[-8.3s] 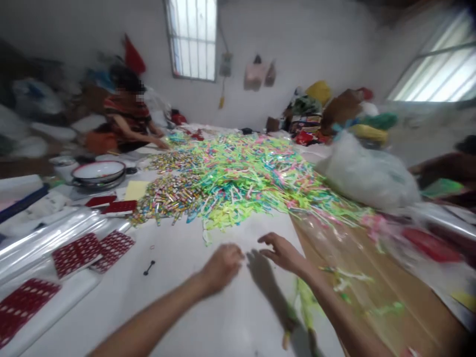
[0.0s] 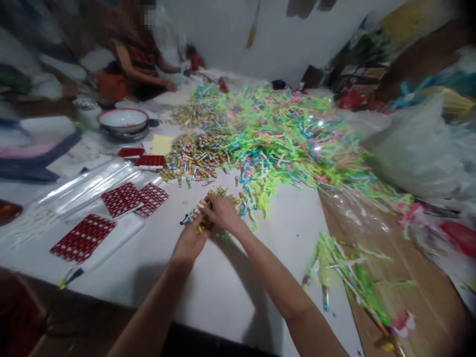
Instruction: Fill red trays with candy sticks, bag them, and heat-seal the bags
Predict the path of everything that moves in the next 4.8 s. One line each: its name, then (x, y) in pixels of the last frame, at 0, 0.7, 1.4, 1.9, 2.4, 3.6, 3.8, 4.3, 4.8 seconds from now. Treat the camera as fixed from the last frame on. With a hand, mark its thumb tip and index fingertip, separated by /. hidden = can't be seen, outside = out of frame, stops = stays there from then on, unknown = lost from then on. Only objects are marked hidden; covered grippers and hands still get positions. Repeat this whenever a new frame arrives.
bunch of small colorful paper tubes: (199, 220) (212, 228) hidden hidden (218, 259) (232, 293) (236, 294) (235, 298) (231, 283)
green and white plastic streamer toy: hidden (248, 211) hidden hidden (255, 259) (262, 283) (267, 282) (264, 290) (276, 267)
left hand: (203, 214)/(205, 213) (230, 230)/(224, 234) (13, 290)/(64, 253) (48, 284)/(62, 260) (236, 264)/(231, 262) (254, 312)/(247, 298) (255, 303)/(250, 292) (255, 312)/(249, 305) (254, 291)/(248, 275)
right hand: (204, 203)/(206, 202) (255, 212)/(253, 212) unknown

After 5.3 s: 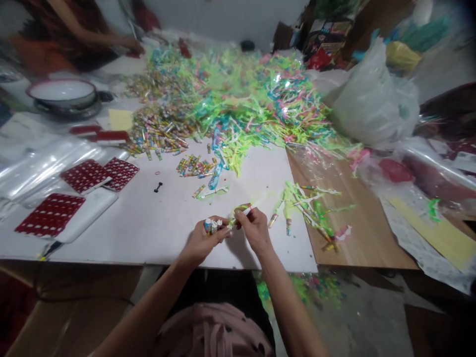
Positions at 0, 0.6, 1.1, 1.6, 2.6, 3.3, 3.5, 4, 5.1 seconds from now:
bunch of small colorful paper tubes: (213, 226) (212, 226) (192, 219) (194, 224) (207, 234) (188, 210) (194, 204) (200, 217) (204, 218)
green and white plastic streamer toy: (241, 211) (250, 216) (279, 185) (279, 185) (279, 185) (279, 185) (279, 185) (279, 185) hidden
green and white plastic streamer toy: (213, 193) (213, 193) (212, 193) (225, 205) (234, 217) (278, 197) (278, 197) (278, 197) hidden
blue and white plastic streamer toy: (215, 179) (215, 179) (215, 179) (215, 179) (215, 179) (212, 170) (237, 183) (229, 194) (276, 195)
left hand: (231, 230)/(228, 226) (226, 224)/(223, 231) (204, 218)/(201, 221) (210, 221)/(208, 220) (223, 230)/(219, 230) (197, 207)/(198, 207) (200, 200)/(202, 202) (209, 213)/(209, 212) (210, 215)/(212, 212)
right hand: (235, 211)/(236, 216) (259, 207)/(261, 217) (220, 194)/(219, 193) (219, 203)/(221, 205) (240, 209)/(241, 216) (223, 170)/(216, 163) (229, 185)/(226, 183) (215, 198)/(215, 198) (270, 198)/(272, 199)

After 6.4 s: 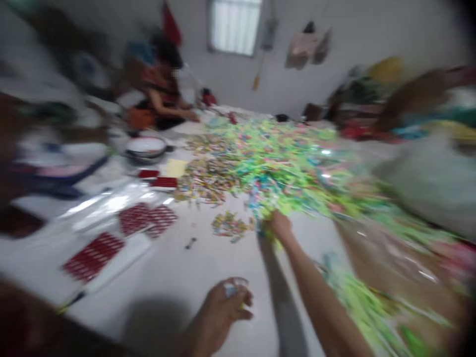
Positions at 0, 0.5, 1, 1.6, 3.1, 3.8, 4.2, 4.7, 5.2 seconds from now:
bunch of small colorful paper tubes: (235, 289) (232, 293) (229, 297) (248, 328) (238, 305) (252, 293) (249, 318) (235, 339) (245, 323)
green and white plastic streamer toy: hidden hidden (294, 296) (289, 311) (376, 314) (362, 317) (362, 317) (362, 317) hidden
green and white plastic streamer toy: hidden hidden hidden hidden hidden (279, 271) (273, 281) (267, 307) (291, 289)

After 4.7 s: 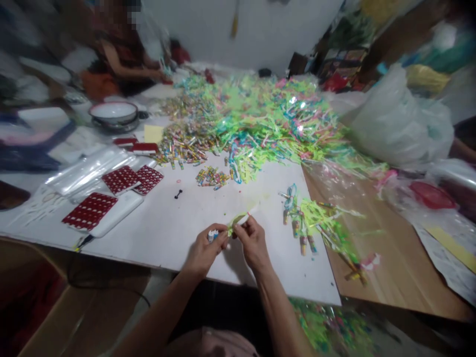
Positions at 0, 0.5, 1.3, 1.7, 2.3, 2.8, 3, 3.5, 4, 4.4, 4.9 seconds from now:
bunch of small colorful paper tubes: (213, 235) (222, 230) (215, 210) (224, 221) (225, 233) (217, 229) (227, 227) hidden hidden hidden hidden
green and white plastic streamer toy: (239, 221) (258, 210) (281, 196) stops
green and white plastic streamer toy: hidden hidden (232, 204) (253, 210) (246, 219) (294, 212) (279, 213) stops
blue and white plastic streamer toy: (235, 172) (235, 172) (235, 172) (235, 172) (235, 172) (235, 172) (234, 167) (255, 185) (247, 199) (249, 200) (251, 213)
bunch of small colorful paper tubes: hidden hidden hidden hidden hidden hidden hidden (219, 178) (226, 223) (225, 224) (231, 233)
left hand: (229, 229)/(227, 232) (234, 227)/(228, 221) (226, 204)/(221, 204) (234, 221)/(232, 219) (236, 231)/(235, 229) (228, 227)/(222, 219) (234, 225)/(231, 220) (223, 188)/(224, 192) (234, 214)/(232, 212) (233, 222)/(232, 221) (237, 224)/(238, 227)
right hand: (231, 222)/(234, 225) (270, 185)/(272, 181) (245, 201)/(242, 197) (247, 209)/(247, 214) (245, 220)/(247, 226) (283, 201)/(285, 200) (241, 176)/(242, 170) (252, 192)/(253, 195) (243, 204)/(244, 206) (240, 209)/(241, 210) (256, 212)/(255, 217)

